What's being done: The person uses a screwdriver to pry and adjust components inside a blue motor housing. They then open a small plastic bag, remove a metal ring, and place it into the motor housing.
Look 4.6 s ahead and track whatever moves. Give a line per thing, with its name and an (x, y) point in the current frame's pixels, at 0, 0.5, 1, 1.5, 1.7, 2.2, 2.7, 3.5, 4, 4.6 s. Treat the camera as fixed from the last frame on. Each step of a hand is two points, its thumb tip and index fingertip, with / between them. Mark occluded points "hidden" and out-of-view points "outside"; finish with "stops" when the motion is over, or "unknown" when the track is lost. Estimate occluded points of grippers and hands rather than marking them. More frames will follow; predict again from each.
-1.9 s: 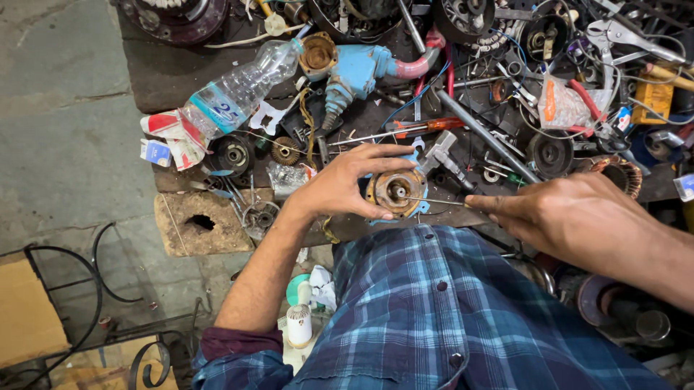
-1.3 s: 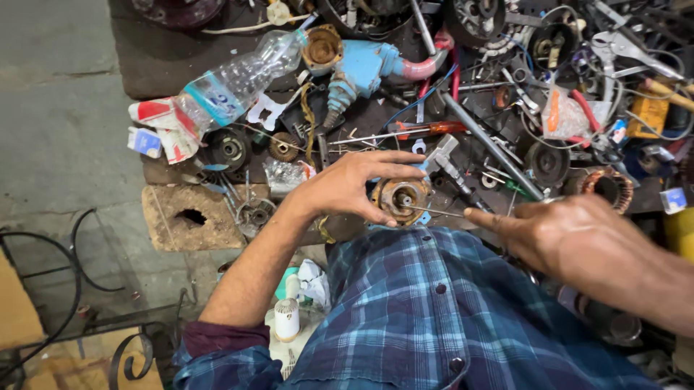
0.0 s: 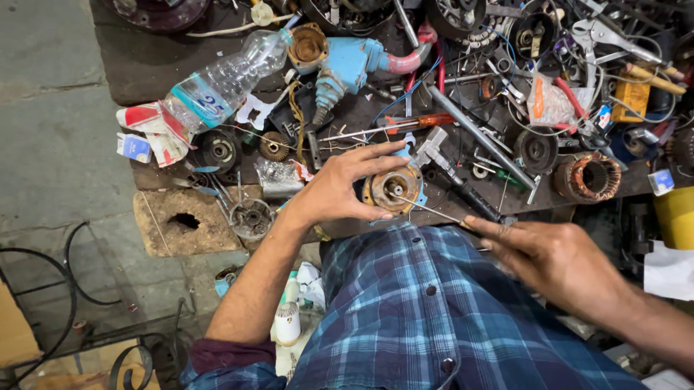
blue motor housing with rusty round top: (396, 188) (396, 191) (394, 191) (391, 190) (392, 194) (391, 193) (380, 186) (393, 180) (406, 179) (409, 178)
screwdriver with black and yellow handle: (468, 225) (467, 215) (461, 206) (487, 197) (473, 206) (456, 191) (452, 203) (470, 237) (461, 221) (458, 220)
left hand: (385, 221)/(406, 160) (385, 223)/(411, 165) (383, 221)/(406, 163) (381, 224)/(403, 166) (380, 226)/(404, 167) (380, 227)/(403, 167) (377, 222)/(390, 159) (411, 206)/(359, 180) (426, 208)/(399, 132) (419, 202)/(400, 146)
right hand: (483, 255)/(464, 212) (492, 240)/(461, 204) (487, 229)/(455, 196) (531, 228)/(483, 196) (519, 231)/(468, 197) (523, 190)/(459, 173) (472, 221)/(459, 197) (487, 260)/(478, 234) (491, 259)/(471, 221) (486, 259)/(462, 215)

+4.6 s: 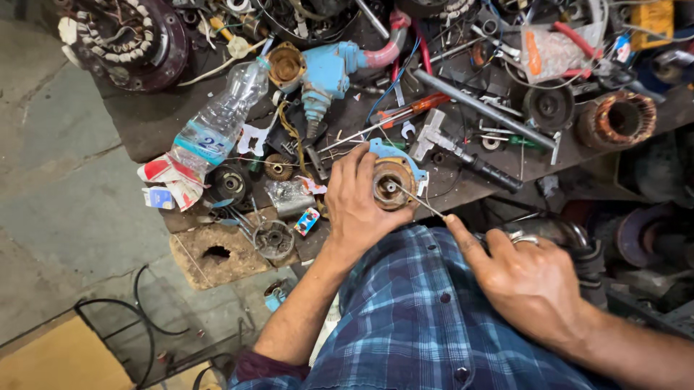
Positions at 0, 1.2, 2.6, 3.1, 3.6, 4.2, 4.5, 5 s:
screwdriver with black and yellow handle: (448, 220) (479, 212) (482, 211) (537, 189) (479, 201) (451, 213) (427, 205) (442, 178)
right hand: (486, 257)/(450, 215) (535, 247)/(541, 226) (596, 285)/(566, 272) (601, 192)/(580, 223) (568, 207)/(551, 229) (543, 286)/(542, 268) (483, 268)/(492, 255) (515, 177)/(512, 202)

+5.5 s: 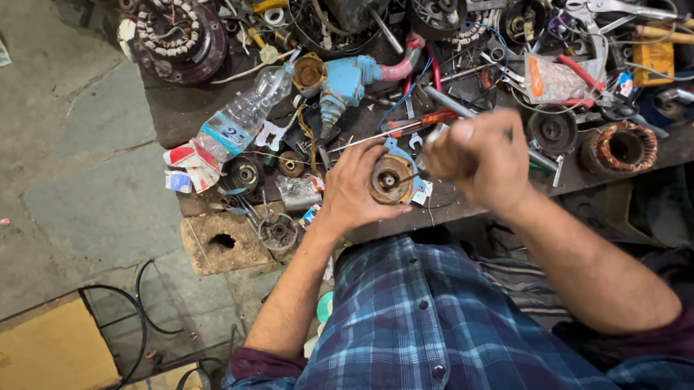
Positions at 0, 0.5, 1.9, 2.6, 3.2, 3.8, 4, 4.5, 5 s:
blue motor housing with rusty round top: (393, 177) (394, 177) (394, 180) (395, 179) (396, 180) (389, 182) (386, 187) (380, 185) (379, 186)
screwdriver with black and yellow handle: (427, 160) (435, 169) (440, 149) (423, 143) (420, 232) (407, 239) (432, 241) (421, 236) (418, 231)
left hand: (408, 210)/(385, 149) (406, 213)/(388, 149) (405, 215)/(390, 148) (404, 216)/(392, 149) (410, 210)/(386, 147) (400, 214)/(383, 153) (394, 219)/(383, 159) (385, 215)/(375, 157) (389, 215)/(373, 158)
right hand: (465, 130)/(480, 172) (486, 155)/(493, 187) (489, 71)/(500, 121) (442, 54)/(472, 93) (430, 275)/(456, 269) (396, 325)/(431, 304) (450, 335)/(477, 309) (431, 320)/(461, 304) (427, 307)/(460, 296)

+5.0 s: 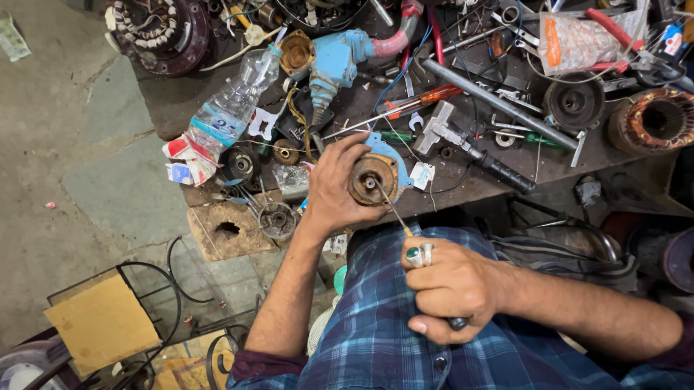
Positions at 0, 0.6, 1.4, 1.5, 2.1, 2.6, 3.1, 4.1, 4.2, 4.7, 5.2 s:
blue motor housing with rusty round top: (375, 177) (375, 174) (387, 172) (389, 173) (380, 177) (390, 173) (382, 180) (383, 162) (383, 164) (381, 176) (375, 172)
screwdriver with black and yellow handle: (409, 232) (406, 227) (399, 229) (398, 229) (405, 235) (381, 234) (480, 224) (572, 182) (547, 184) (427, 185) (387, 166)
left hand: (388, 206)/(366, 147) (390, 205)/(366, 146) (408, 201)/(372, 144) (409, 201)/(373, 144) (387, 207)/(376, 148) (413, 204)/(379, 147) (404, 208)/(368, 153) (400, 198)/(373, 129) (399, 201)/(374, 131) (382, 213)/(379, 141) (377, 211)/(370, 134)
right hand: (415, 314)/(452, 303) (404, 305)/(439, 296) (374, 300)/(408, 299) (370, 298)/(405, 300) (398, 324)/(435, 299) (326, 292)/(356, 297) (574, 275)/(562, 279) (631, 200)/(620, 227) (638, 202)/(613, 229) (497, 194)/(510, 214) (408, 101)/(459, 138)

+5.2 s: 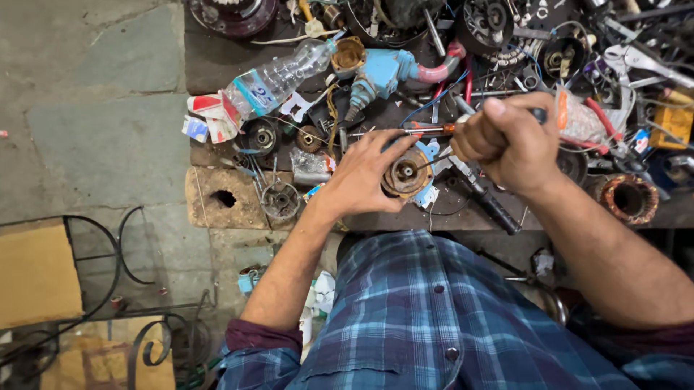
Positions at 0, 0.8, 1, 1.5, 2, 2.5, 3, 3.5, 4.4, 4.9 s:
screwdriver with black and yellow handle: (453, 153) (465, 126) (464, 137) (436, 137) (423, 138) (418, 134) (463, 148) (440, 150) (541, 171) (479, 167)
left hand: (397, 208)/(415, 136) (388, 215)/(410, 147) (386, 216)/(414, 151) (401, 212)/(424, 146) (399, 210)/(422, 145) (395, 216)/(416, 158) (403, 214)/(421, 153) (402, 214)/(419, 147) (410, 209)/(417, 142) (400, 213)/(423, 152)
right hand: (501, 98)/(520, 142) (513, 36)/(528, 87) (526, 52)/(535, 102) (444, 56)/(483, 93) (416, 57)/(460, 90) (413, 51)/(452, 78) (518, 62)/(528, 112) (475, 71)/(506, 121) (671, 124)/(633, 180) (573, 104)/(557, 163)

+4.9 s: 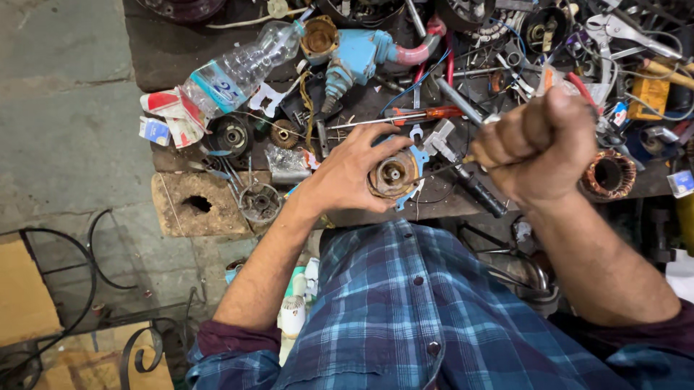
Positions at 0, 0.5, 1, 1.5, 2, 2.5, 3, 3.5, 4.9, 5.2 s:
screwdriver with black and yellow handle: (468, 159) (449, 147) (457, 155) (442, 142) (466, 166) (499, 173) (498, 169) (458, 154) (443, 163) (439, 165)
left hand: (387, 206)/(408, 141) (390, 206)/(408, 139) (390, 207)/(408, 144) (394, 210)/(414, 146) (397, 209)/(409, 138) (400, 204)/(410, 136) (397, 202)/(409, 132) (396, 202)/(407, 132) stops
right hand: (568, 91)/(548, 152) (514, 71)/(516, 123) (528, 78)/(520, 136) (481, 56)/(492, 114) (569, 104)/(536, 159) (553, 185)/(542, 215) (636, 143)/(586, 191) (539, 116)/(525, 165) (505, 135)/(479, 164) (492, 151)/(461, 168)

